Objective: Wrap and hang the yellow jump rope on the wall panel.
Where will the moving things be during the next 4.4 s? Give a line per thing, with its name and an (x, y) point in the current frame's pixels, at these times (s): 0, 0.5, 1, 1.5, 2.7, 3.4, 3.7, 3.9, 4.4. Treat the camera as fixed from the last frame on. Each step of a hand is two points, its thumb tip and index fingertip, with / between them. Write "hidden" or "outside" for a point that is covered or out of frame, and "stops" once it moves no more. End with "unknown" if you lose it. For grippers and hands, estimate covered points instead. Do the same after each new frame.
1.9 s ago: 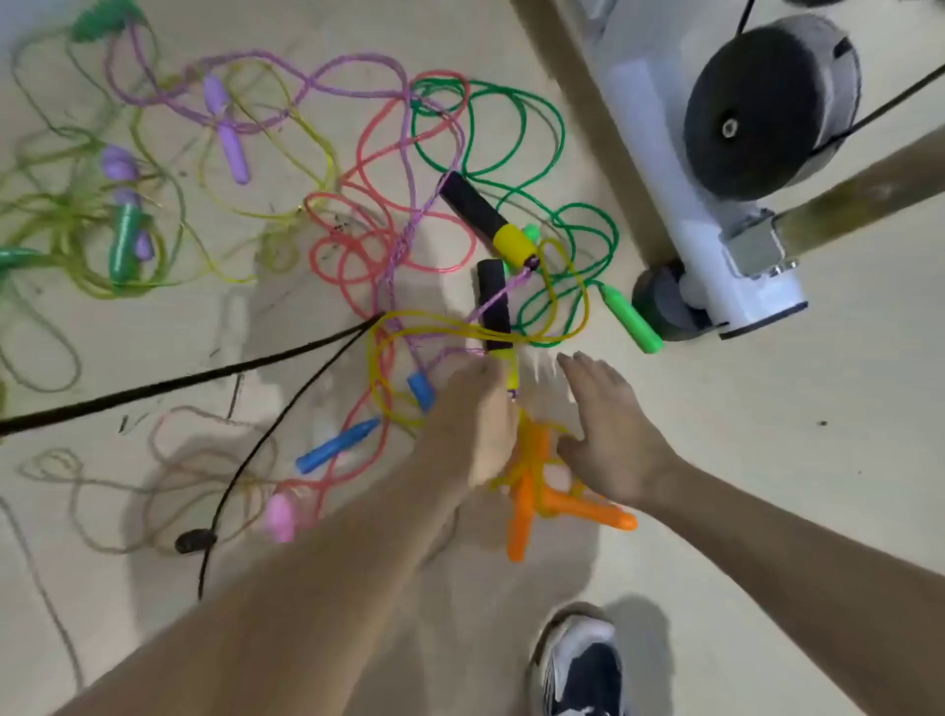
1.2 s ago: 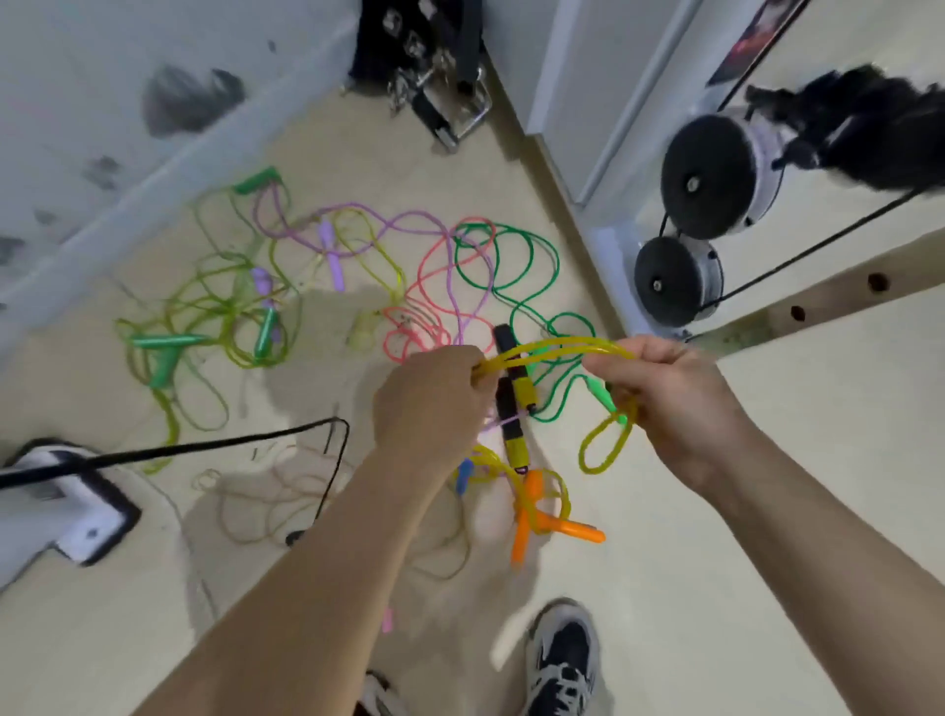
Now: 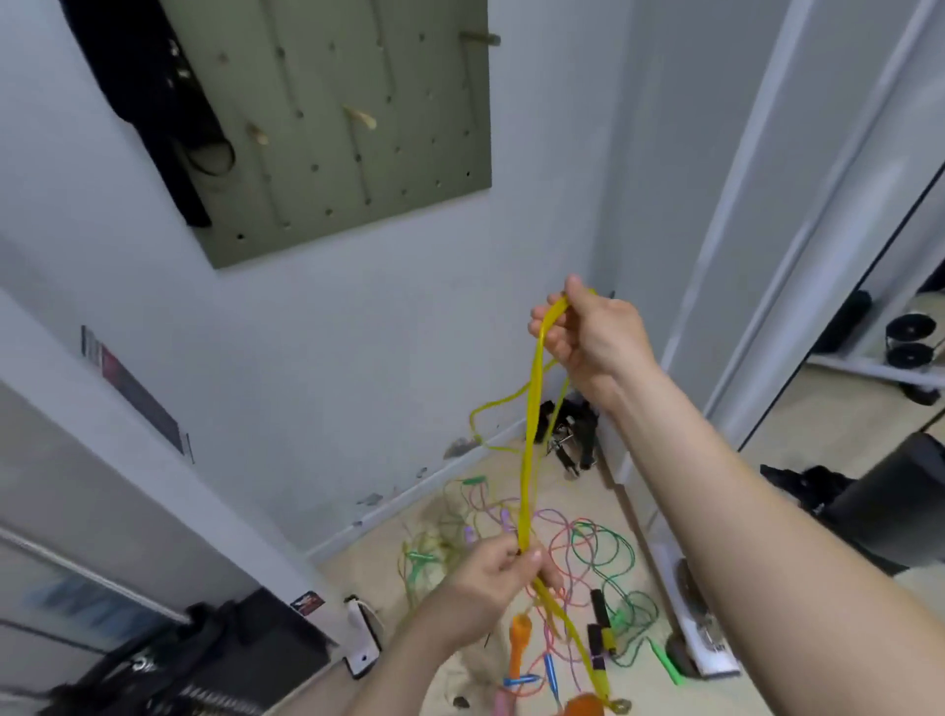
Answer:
yellow jump rope with orange handles: (529, 546) (482, 537) (446, 496) (419, 546) (441, 685) outside outside outside outside
left hand: (545, 546)/(555, 572) (413, 337)/(436, 344) (383, 369)/(437, 415) (398, 467)/(428, 460) (394, 609)/(451, 589) outside outside outside outside
right hand: (567, 280)/(548, 302) (503, 496)/(460, 570) (505, 387)/(488, 395) (402, 374)/(381, 400) outside outside outside outside unknown

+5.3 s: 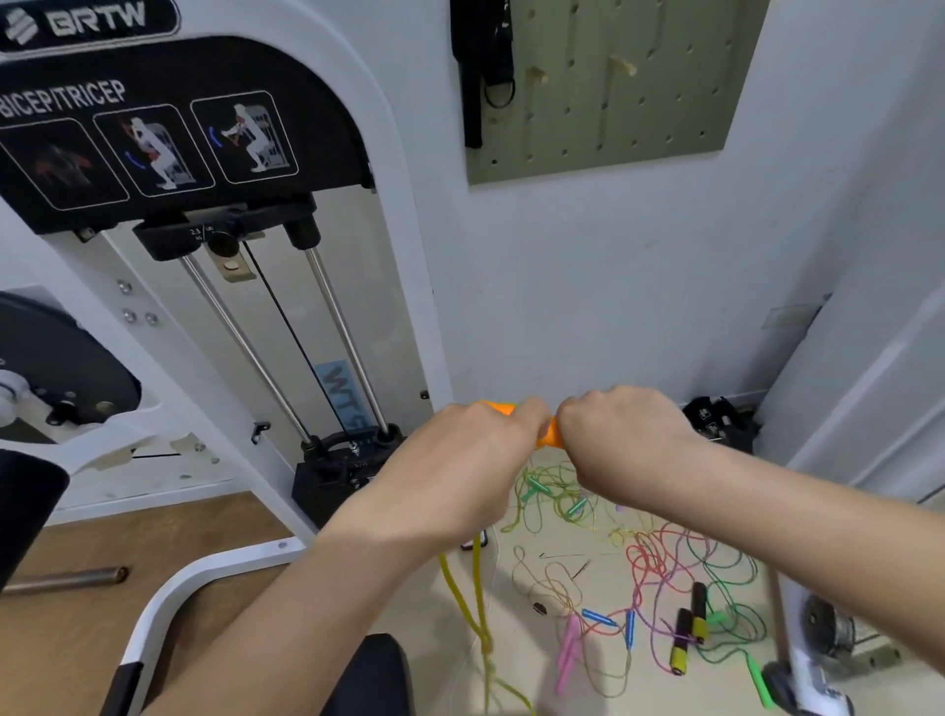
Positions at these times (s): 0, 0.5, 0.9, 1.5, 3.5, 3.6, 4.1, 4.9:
yellow jump rope with orange handles: (543, 431) (557, 477) (529, 421) (491, 262) (447, 345) (443, 330) (446, 323) (479, 397)
left hand: (491, 441)/(524, 424) (547, 463)/(552, 449) (519, 369)/(494, 396) (471, 334)/(500, 347) (452, 354)/(436, 384) (450, 350)/(446, 384) (446, 357)/(460, 360) (439, 382)/(461, 363)
right hand: (584, 436)/(573, 428) (616, 407)/(623, 410) (563, 331)/(567, 332) (494, 306)/(527, 313) (479, 285)/(488, 355) (483, 282)/(483, 329) (488, 296)/(499, 332) (470, 331)/(511, 339)

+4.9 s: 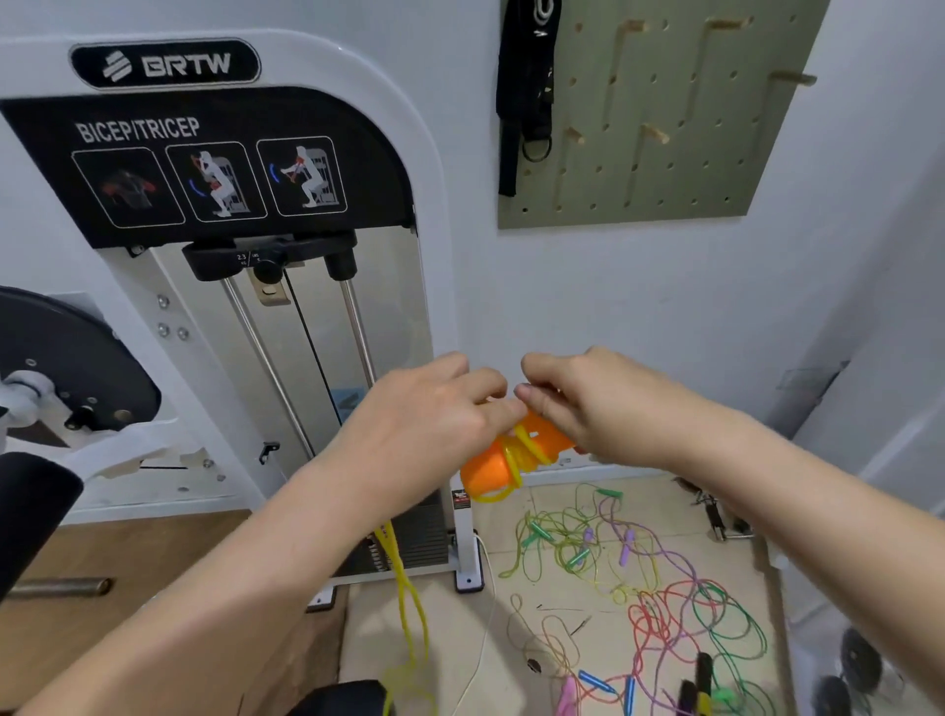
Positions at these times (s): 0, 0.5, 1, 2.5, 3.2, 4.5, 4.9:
yellow jump rope with orange handles: (517, 450) (538, 455) (565, 463) (566, 437) (566, 451) (563, 414) (543, 445)
left hand: (477, 431)/(501, 414) (538, 369)/(531, 417) (544, 384)/(565, 406) (556, 462)/(560, 498) (547, 482)/(532, 494) (582, 448)/(596, 473) (551, 539)/(547, 529)
right hand: (513, 384)/(555, 396) (527, 348)/(570, 388) (580, 366)/(562, 368) (548, 502)/(560, 517) (588, 496)/(610, 502) (623, 386)/(632, 415) (600, 384)/(607, 417)

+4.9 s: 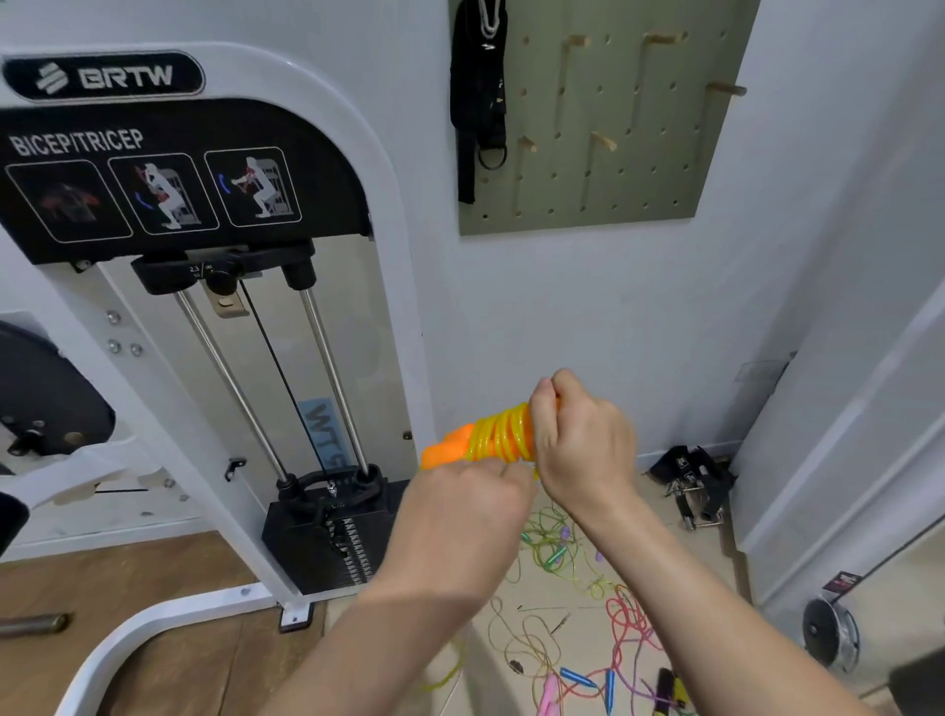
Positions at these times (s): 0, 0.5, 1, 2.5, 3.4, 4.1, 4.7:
yellow jump rope with orange handles: (495, 438) (482, 490) (527, 533) (536, 492) (499, 442) (491, 446) (520, 457)
left hand: (506, 529)/(499, 519) (521, 434)/(504, 430) (528, 437)/(542, 461) (516, 459)/(519, 390) (466, 432)/(480, 403) (474, 433)/(485, 436) (513, 493)/(507, 424)
right hand: (546, 378)/(554, 409) (507, 382)/(537, 431) (492, 401)/(527, 429) (525, 457)/(447, 499) (540, 424)/(500, 457) (506, 474)/(500, 435) (536, 451)/(480, 506)

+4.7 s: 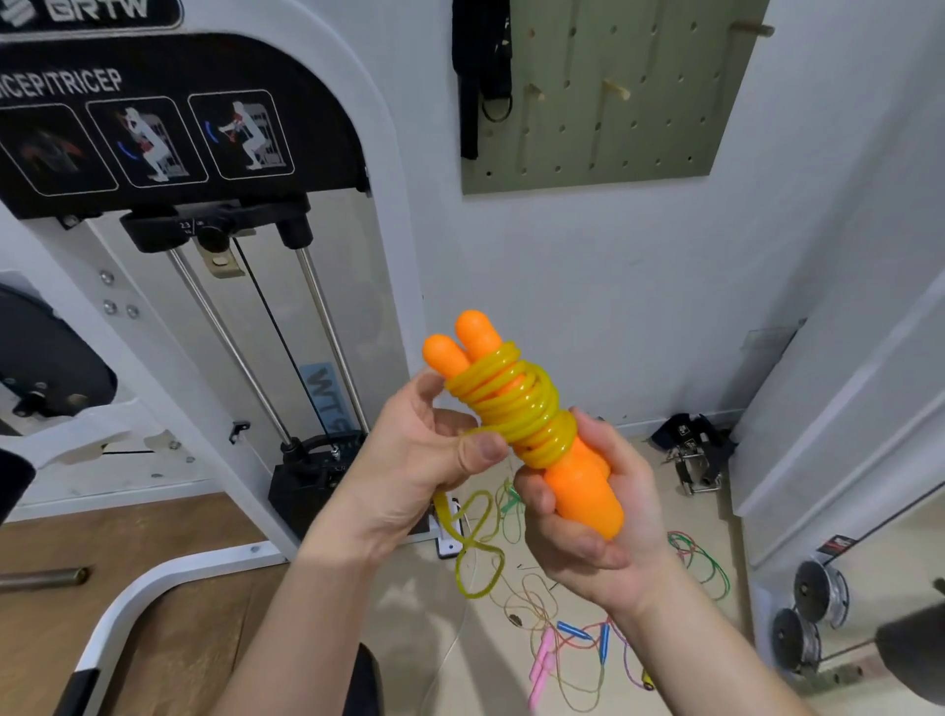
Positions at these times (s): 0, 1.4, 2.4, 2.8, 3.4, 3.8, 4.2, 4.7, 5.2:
yellow jump rope with orange handles: (520, 413) (491, 392) (513, 366) (515, 377) (538, 392) (553, 412) (523, 382) (549, 376) (522, 409)
left hand: (511, 448)/(507, 382) (521, 404)/(512, 413) (506, 368)/(486, 362) (501, 357)/(477, 381) (525, 389)/(509, 425) (579, 406)/(568, 406) (549, 384)/(535, 411) (541, 403)/(534, 401) (539, 414)/(543, 426)
right hand: (537, 409)/(477, 463) (542, 389)/(493, 449) (544, 385)/(539, 381) (548, 401)/(543, 392) (572, 401)/(554, 403) (609, 415)/(531, 442) (520, 485)/(545, 377) (578, 416)/(525, 411) (577, 412)/(498, 452)

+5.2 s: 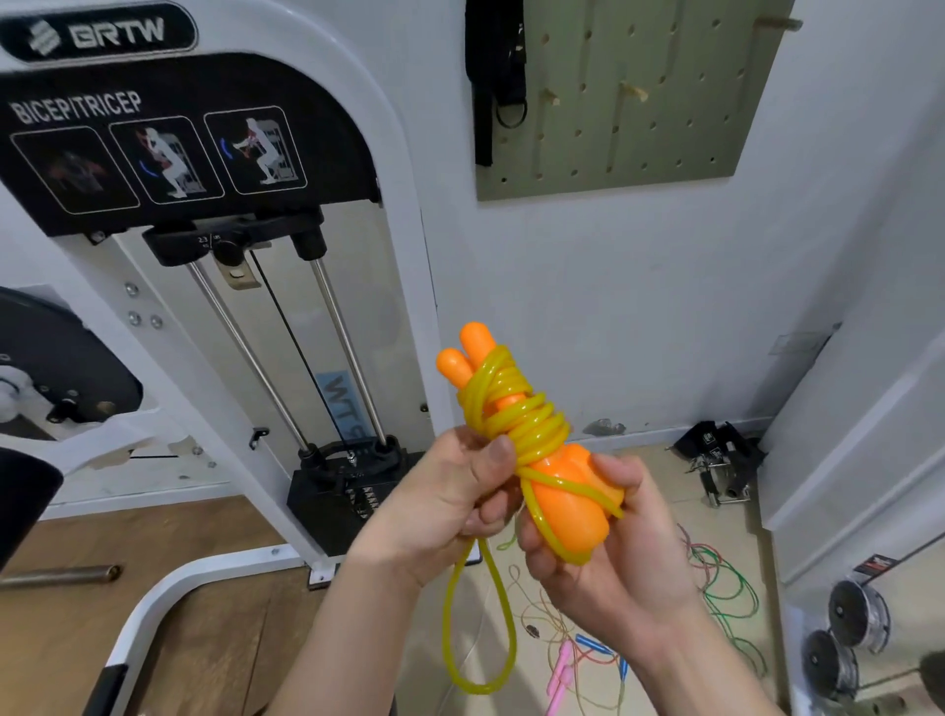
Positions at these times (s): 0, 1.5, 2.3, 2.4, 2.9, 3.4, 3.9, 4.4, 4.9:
yellow jump rope with orange handles: (524, 433) (517, 461) (567, 462) (566, 466) (565, 473) (554, 458) (548, 445) (534, 451) (533, 471)
left hand: (537, 444)/(550, 447) (487, 401)/(474, 476) (509, 466)/(532, 459) (515, 462)/(540, 440) (555, 561)/(552, 507) (517, 408)/(520, 379) (500, 418)/(505, 455) (488, 434)/(475, 464) (499, 440)/(486, 471)
right hand: (581, 437)/(498, 479) (539, 472)/(511, 376) (525, 457)/(545, 470) (517, 459)/(553, 479) (524, 460)/(524, 483) (515, 434)/(520, 451) (515, 437)/(525, 460) (494, 451)/(529, 477) (490, 471)/(522, 497)

